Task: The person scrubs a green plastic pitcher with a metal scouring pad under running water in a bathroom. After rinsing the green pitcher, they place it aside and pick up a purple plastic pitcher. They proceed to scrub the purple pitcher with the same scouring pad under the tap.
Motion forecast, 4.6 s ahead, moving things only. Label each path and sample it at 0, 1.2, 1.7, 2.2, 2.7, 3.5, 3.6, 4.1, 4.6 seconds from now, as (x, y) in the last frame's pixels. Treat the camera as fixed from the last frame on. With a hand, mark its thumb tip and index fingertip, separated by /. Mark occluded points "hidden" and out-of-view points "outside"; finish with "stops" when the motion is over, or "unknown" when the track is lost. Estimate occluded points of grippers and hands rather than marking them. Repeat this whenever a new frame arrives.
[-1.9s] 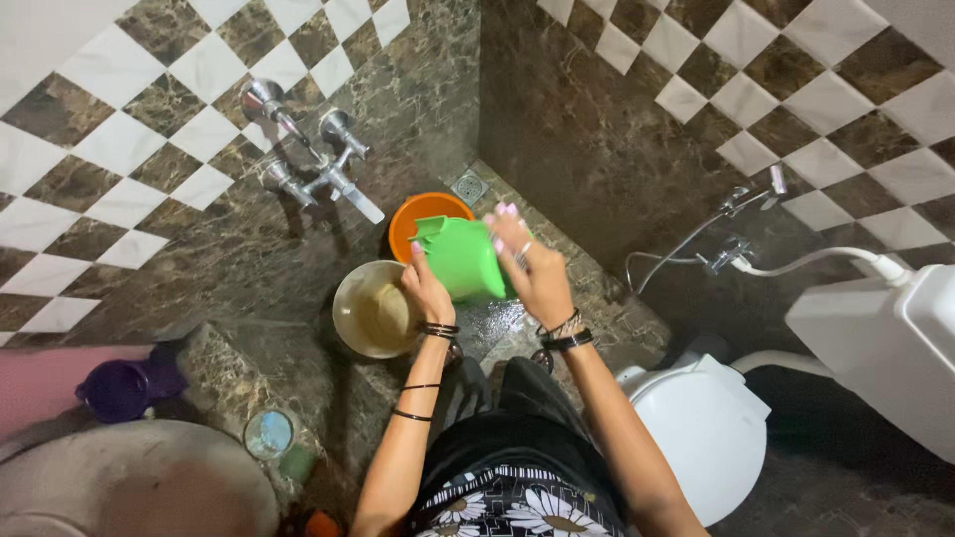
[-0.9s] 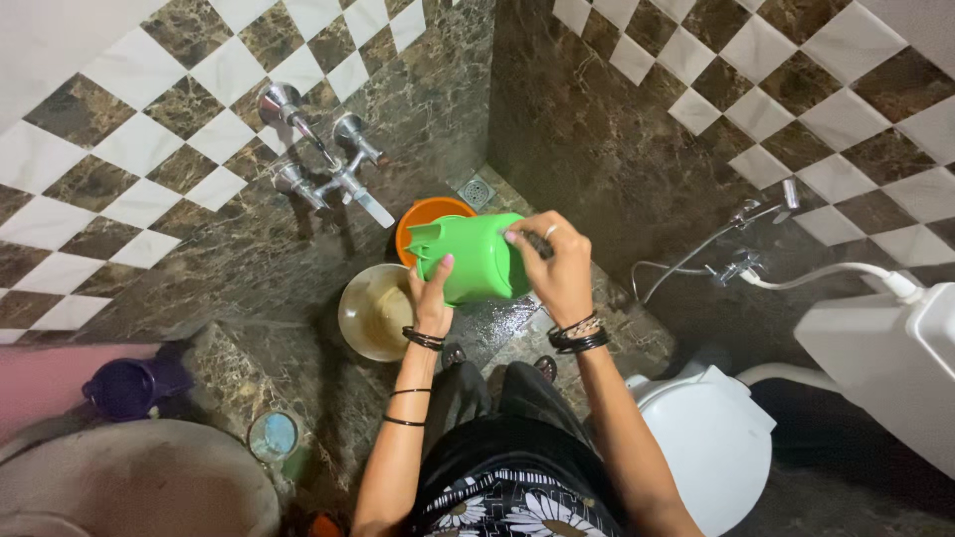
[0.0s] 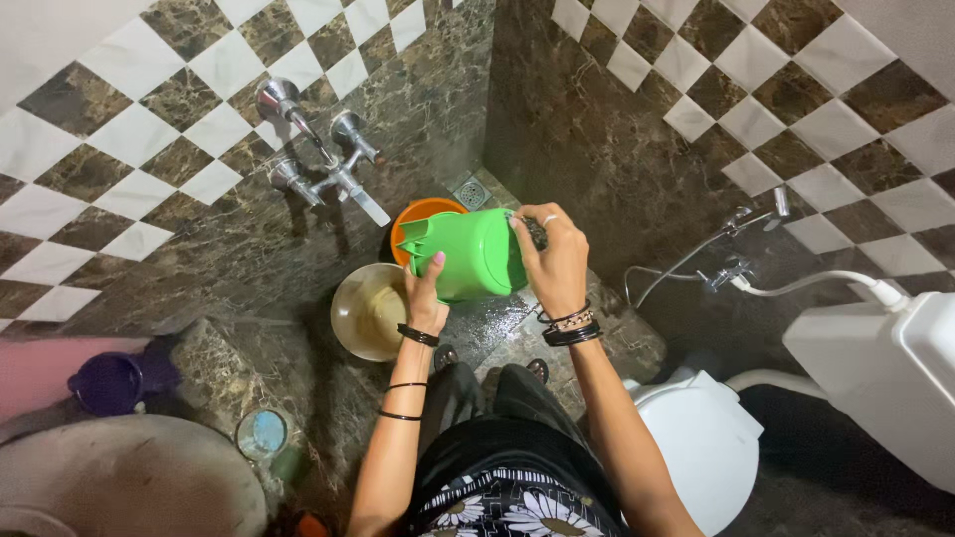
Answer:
green plastic pitcher: (469, 254) (463, 247) (466, 249) (397, 329) (337, 412) (339, 431) (342, 431) (338, 379) (425, 274)
metal scouring pad: (531, 233) (501, 274) (486, 269) (465, 267) (262, 386) (251, 452) (240, 453) (275, 349) (444, 263)
left hand: (439, 256)/(436, 241) (423, 248)/(419, 229) (428, 242)/(429, 229) (366, 337)/(374, 335) (312, 446)/(319, 430) (306, 450)/(319, 427) (307, 451)/(320, 435) (304, 404)/(313, 397) (388, 290)/(388, 281)
right hand: (516, 223)/(520, 216) (507, 274)/(497, 263) (500, 271)/(487, 261) (445, 244)/(437, 259) (263, 396)/(252, 395) (251, 454)/(251, 457) (242, 453)/(239, 459) (272, 358)/(257, 359) (465, 275)/(436, 263)

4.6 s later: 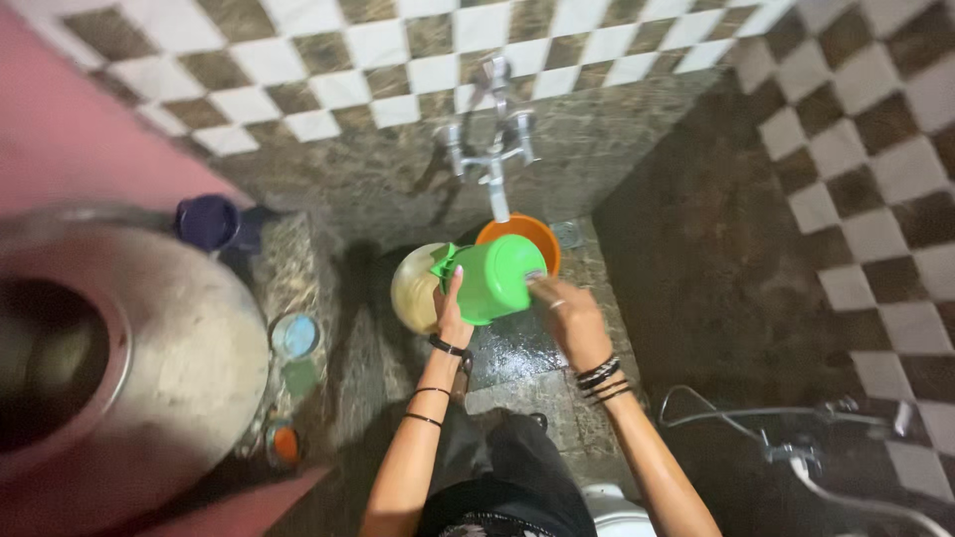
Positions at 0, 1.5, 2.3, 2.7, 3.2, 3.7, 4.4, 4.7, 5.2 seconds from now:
green plastic pitcher: (497, 277) (639, 291) (647, 290) (640, 297) (641, 303) (642, 303) (634, 290) (636, 287) (640, 300)
metal scouring pad: (537, 283) (715, 338) (733, 348) (753, 337) (743, 348) (754, 344) (722, 342) (707, 347) (759, 329)
left hand: (458, 272)/(461, 264) (610, 266)/(614, 257) (615, 262)/(615, 252) (622, 277)/(623, 266) (622, 286)/(619, 269) (623, 282)/(623, 270) (613, 265)/(613, 256) (598, 259)/(601, 245) (609, 269)/(610, 259)
right hand: (548, 304)/(532, 279) (704, 325)/(723, 318) (726, 340)/(733, 326) (743, 324)/(752, 313) (735, 333)/(739, 325) (745, 329)/(750, 323) (711, 328)/(720, 319) (706, 356)/(711, 340) (754, 322)/(763, 312)

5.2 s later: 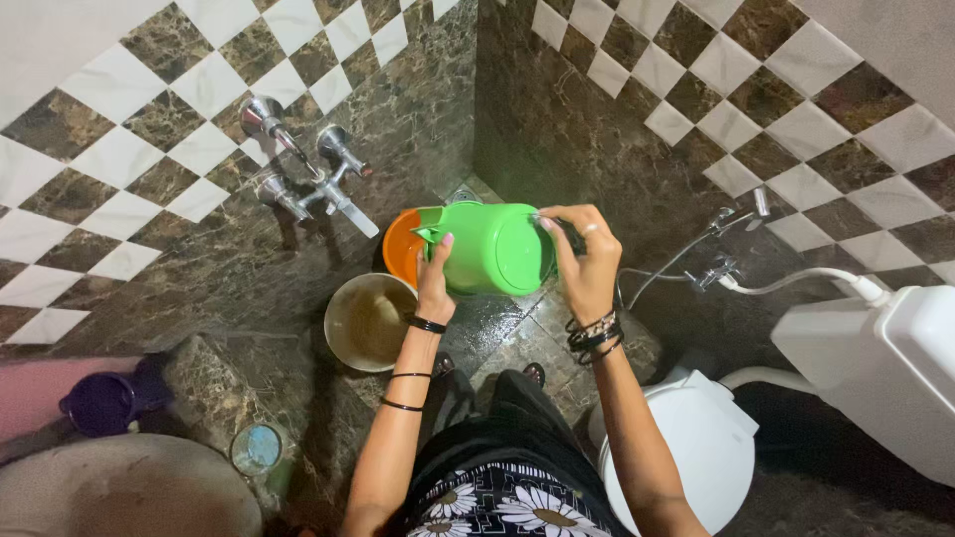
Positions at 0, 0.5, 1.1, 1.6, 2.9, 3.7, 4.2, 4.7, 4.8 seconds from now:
green plastic pitcher: (492, 248) (481, 252) (481, 251) (479, 241) (465, 233) (478, 211) (467, 238) (479, 246) (481, 245)
metal scouring pad: (555, 228) (513, 251) (512, 252) (547, 236) (510, 213) (554, 245) (525, 226) (555, 211) (557, 212)
left hand: (447, 240)/(449, 229) (449, 239)/(453, 234) (452, 235)/(455, 224) (432, 238)/(427, 227) (436, 231)/(429, 221) (424, 215)/(410, 211) (441, 234)/(440, 222) (439, 243)/(433, 227) (441, 244)/(436, 228)
right hand: (549, 224)/(548, 212) (527, 254)/(508, 244) (526, 266)/(506, 252) (545, 229)/(545, 222) (511, 211)/(500, 197) (559, 253)/(554, 244) (501, 217)/(501, 202) (539, 196)/(537, 193) (544, 201)/(541, 193)

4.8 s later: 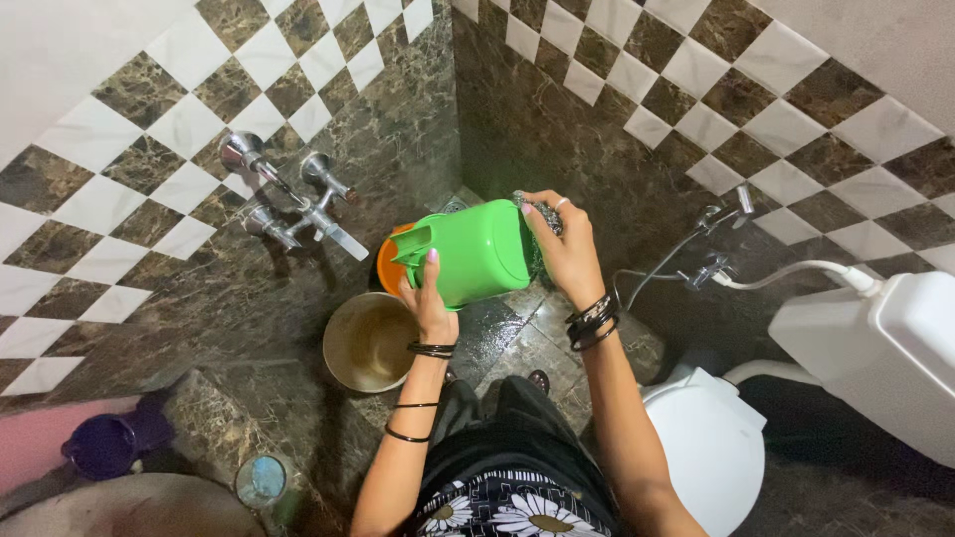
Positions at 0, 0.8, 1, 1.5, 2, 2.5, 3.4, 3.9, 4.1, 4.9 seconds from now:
green plastic pitcher: (472, 254) (477, 251) (479, 260) (467, 256) (463, 241) (458, 237) (470, 236) (461, 224) (462, 228) (463, 243)
metal scouring pad: (542, 216) (505, 260) (523, 233) (543, 227) (526, 202) (542, 244) (545, 202) (562, 222) (557, 243) (517, 263)
left hand: (431, 255)/(426, 240) (468, 269)/(452, 242) (477, 276)/(462, 247) (435, 277)/(415, 242) (413, 257)/(422, 232) (423, 258)/(415, 231) (447, 257)/(428, 229) (444, 253)/(423, 233) (452, 251)/(426, 230) (441, 253)/(432, 231)
right hand: (528, 207)/(525, 199) (518, 268)/(499, 248) (526, 239)/(512, 217) (538, 228)/(531, 218) (525, 198)/(519, 185) (529, 232)/(531, 224) (529, 196)/(529, 182) (544, 218)/(558, 224) (545, 239)/(557, 242) (527, 257)/(515, 253)

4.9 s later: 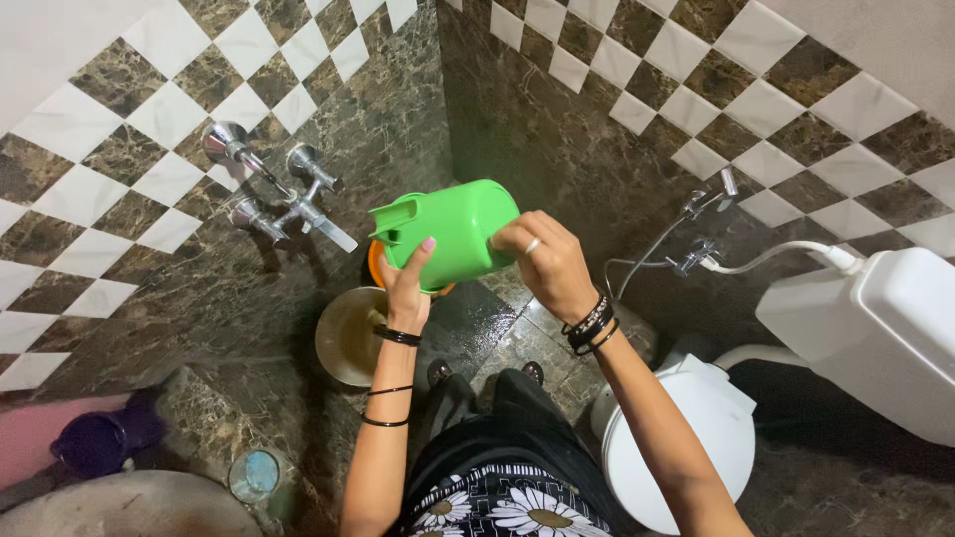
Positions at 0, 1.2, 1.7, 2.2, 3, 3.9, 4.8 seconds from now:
green plastic pitcher: (451, 234) (468, 242) (472, 234) (492, 253) (478, 259) (444, 240) (437, 245)
metal scouring pad: (503, 251) (537, 226) (536, 282) (583, 258) (553, 283) (539, 279) (531, 199)
left hand: (429, 245)/(419, 224) (412, 243)/(425, 226) (401, 239)/(423, 223) (429, 241)/(452, 231) (422, 250)/(433, 236) (431, 266)/(414, 253) (410, 260)/(388, 247)
right hand: (513, 244)/(501, 240) (536, 227)/(536, 218) (535, 279)/(526, 268) (586, 246)/(578, 236) (561, 283)/(551, 275) (520, 262)/(527, 253) (507, 198)/(509, 195)

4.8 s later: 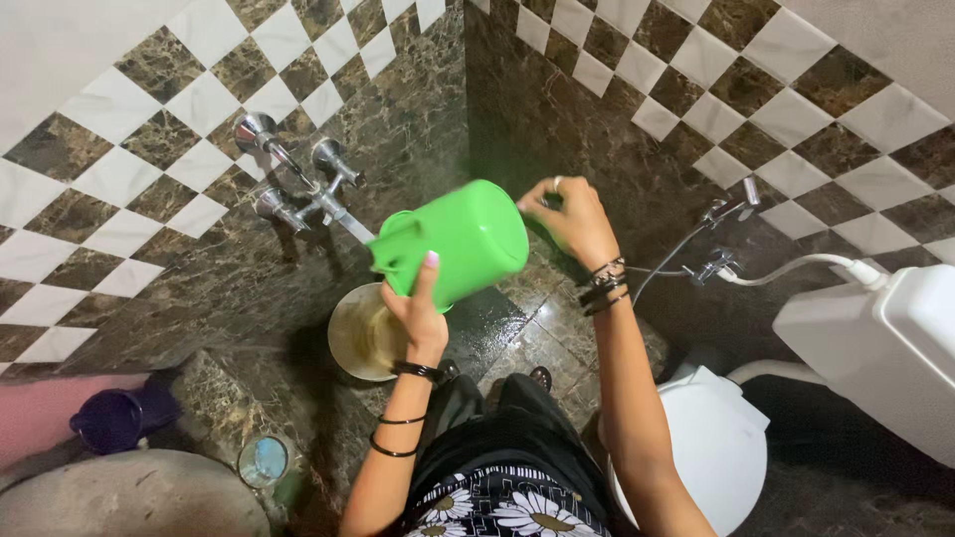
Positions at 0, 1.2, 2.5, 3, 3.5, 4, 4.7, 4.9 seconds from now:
green plastic pitcher: (454, 245) (470, 249) (459, 265) (379, 321) (281, 406) (240, 458) (214, 464) (214, 464)
metal scouring pad: (549, 203) (523, 318) hidden (385, 342) (308, 409) (272, 455) (222, 422) (208, 412)
purple plastic pitcher: (115, 421) (115, 421) (115, 421) (115, 421) (115, 421) (115, 421) (116, 466) (102, 440)
left hand: (427, 259)/(406, 246) (441, 273)/(439, 256) (429, 278)/(452, 263) (368, 351)/(394, 337) (294, 440)/(318, 416) (272, 470)/(277, 456) (284, 463)/(292, 449) (282, 453)/(284, 439)
right hand: (525, 200)/(527, 198) (503, 256)/(490, 263) (466, 284)/(460, 268) (403, 358)/(390, 348) (320, 416)/(304, 419) (280, 449)/(274, 449) (167, 430)/(163, 431) (177, 401)/(162, 404)

